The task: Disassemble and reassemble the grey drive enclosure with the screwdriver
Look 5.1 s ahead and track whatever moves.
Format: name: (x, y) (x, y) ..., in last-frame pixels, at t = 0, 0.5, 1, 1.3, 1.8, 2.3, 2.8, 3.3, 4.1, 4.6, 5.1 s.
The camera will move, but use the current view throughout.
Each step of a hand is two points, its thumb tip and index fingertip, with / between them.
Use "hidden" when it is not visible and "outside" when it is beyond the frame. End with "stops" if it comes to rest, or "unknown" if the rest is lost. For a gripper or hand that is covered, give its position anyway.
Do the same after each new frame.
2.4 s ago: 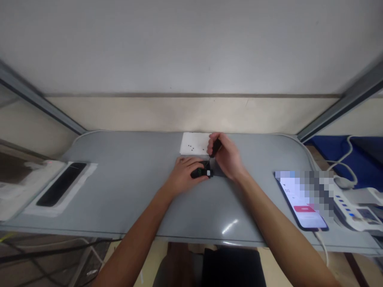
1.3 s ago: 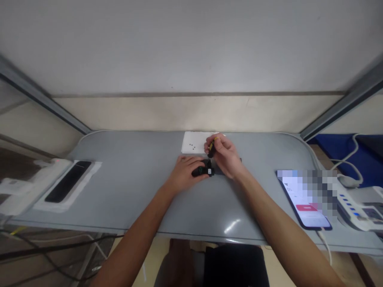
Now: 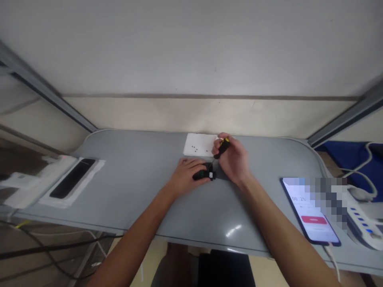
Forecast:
black and yellow screwdriver: (220, 153) (219, 152) (219, 151) (221, 154) (222, 146) (218, 149) (223, 145) (235, 148) (222, 160) stops
left hand: (209, 179)/(207, 172) (209, 179)/(206, 172) (209, 179)/(207, 172) (208, 178)/(207, 172) (209, 176)/(208, 170) (209, 176)/(209, 168) (208, 173)/(209, 167) (206, 173)/(208, 167) (197, 164)/(202, 164) (192, 160)/(197, 161) (191, 162)/(197, 161)
right hand: (230, 134)/(222, 138) (224, 135)/(219, 138) (218, 141)/(219, 144) (218, 140)/(219, 147) (223, 138)/(222, 142) (217, 140)/(217, 144) (228, 134)/(225, 141) (241, 140)/(235, 144) (219, 162)/(219, 157) (223, 161)/(223, 158) (222, 162)/(222, 159)

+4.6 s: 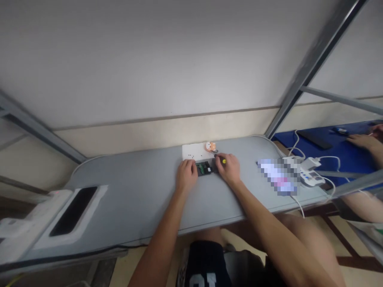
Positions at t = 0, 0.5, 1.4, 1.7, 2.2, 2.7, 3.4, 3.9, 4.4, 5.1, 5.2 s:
black and yellow screwdriver: (218, 158) (217, 159) (214, 159) (217, 159) (223, 170) (222, 167) (223, 168) (224, 168) (224, 168) (225, 166) (220, 163)
left hand: (193, 164)/(197, 164) (192, 167)/(196, 164) (190, 167)/(195, 166) (190, 165)/(193, 163) (192, 169)/(195, 166) (197, 168)/(199, 168) (198, 168)/(199, 171) (199, 169)/(199, 171) (198, 169)/(201, 170) (201, 170)/(201, 171) (200, 168)/(199, 162)
right hand: (217, 158)/(216, 157) (217, 159)/(215, 157) (214, 160)/(213, 159) (220, 159)/(219, 157) (224, 165)/(221, 166) (224, 163)/(220, 164) (227, 163)/(222, 165) (227, 163)/(222, 165) (227, 163)/(223, 165) (227, 160)/(224, 162) (223, 156)/(222, 159)

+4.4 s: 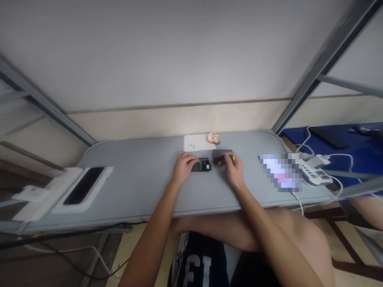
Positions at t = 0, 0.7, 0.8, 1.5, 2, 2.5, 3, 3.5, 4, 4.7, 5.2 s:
black and yellow screwdriver: (222, 159) (223, 158) (219, 154) (207, 146) (207, 147) (206, 147) (204, 148) (204, 148) (200, 145) (198, 145) (197, 143)
left hand: (197, 159)/(199, 161) (199, 160)/(200, 161) (198, 158)/(198, 152) (177, 134)/(181, 141) (188, 155)/(192, 158) (189, 158)/(191, 161) stops
right hand: (226, 154)/(222, 156) (225, 151)/(223, 154) (221, 146)/(220, 150) (208, 137)/(209, 142) (210, 138)/(210, 143) (208, 139)/(209, 143) (204, 140)/(206, 144) (204, 138)/(206, 142) (196, 137)/(201, 141) (195, 136)/(200, 141) (194, 132)/(196, 136)

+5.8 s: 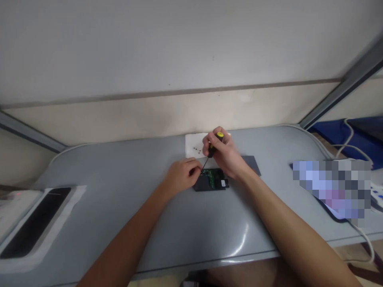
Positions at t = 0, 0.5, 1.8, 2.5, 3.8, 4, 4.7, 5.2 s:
black and yellow screwdriver: (212, 151) (211, 153) (211, 152) (210, 151) (220, 138) (217, 140) (249, 154) (243, 165)
left hand: (196, 168)/(201, 172) (196, 168)/(201, 173) (196, 168)/(201, 174) (196, 167)/(200, 173) (195, 168)/(202, 172) (195, 168)/(201, 172) (198, 165)/(202, 163) (199, 166)/(204, 164)
right hand: (210, 134)/(216, 138) (208, 134)/(214, 142) (215, 130)/(214, 144) (213, 132)/(212, 142) (230, 124)/(226, 134) (223, 129)/(222, 136) (251, 155)/(243, 149) (240, 176)/(232, 161)

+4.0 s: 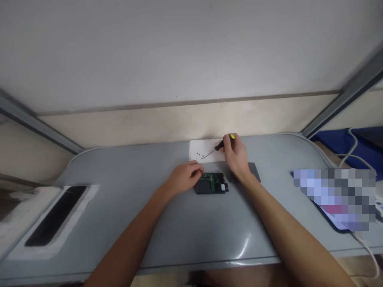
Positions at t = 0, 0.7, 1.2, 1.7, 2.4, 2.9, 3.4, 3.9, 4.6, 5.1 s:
black and yellow screwdriver: (219, 147) (250, 161) (244, 171) (223, 181) (229, 145) (223, 149) (226, 148) (218, 155) stops
enclosure base with green circuit board: (211, 183) (210, 182) (211, 182) (210, 181) (209, 187) (212, 178) (211, 173) stops
grey enclosure cover: (244, 173) (244, 173) (238, 176) (218, 187) (209, 183) (211, 174) (210, 170) stops
left hand: (198, 172)/(203, 176) (201, 169)/(205, 168) (202, 170)/(206, 169) (202, 168)/(207, 164) (204, 199)/(212, 171) (208, 185)/(206, 172) (203, 168)/(196, 180) (195, 161)/(202, 161) (196, 177)/(200, 170) (194, 175)/(199, 175)
right hand: (225, 137)/(224, 143) (251, 162)/(244, 156) (240, 182)/(234, 167) (222, 196)/(214, 179) (247, 125)/(235, 138) (235, 134)/(228, 145) (241, 129)/(234, 143) (228, 134)/(224, 147) stops

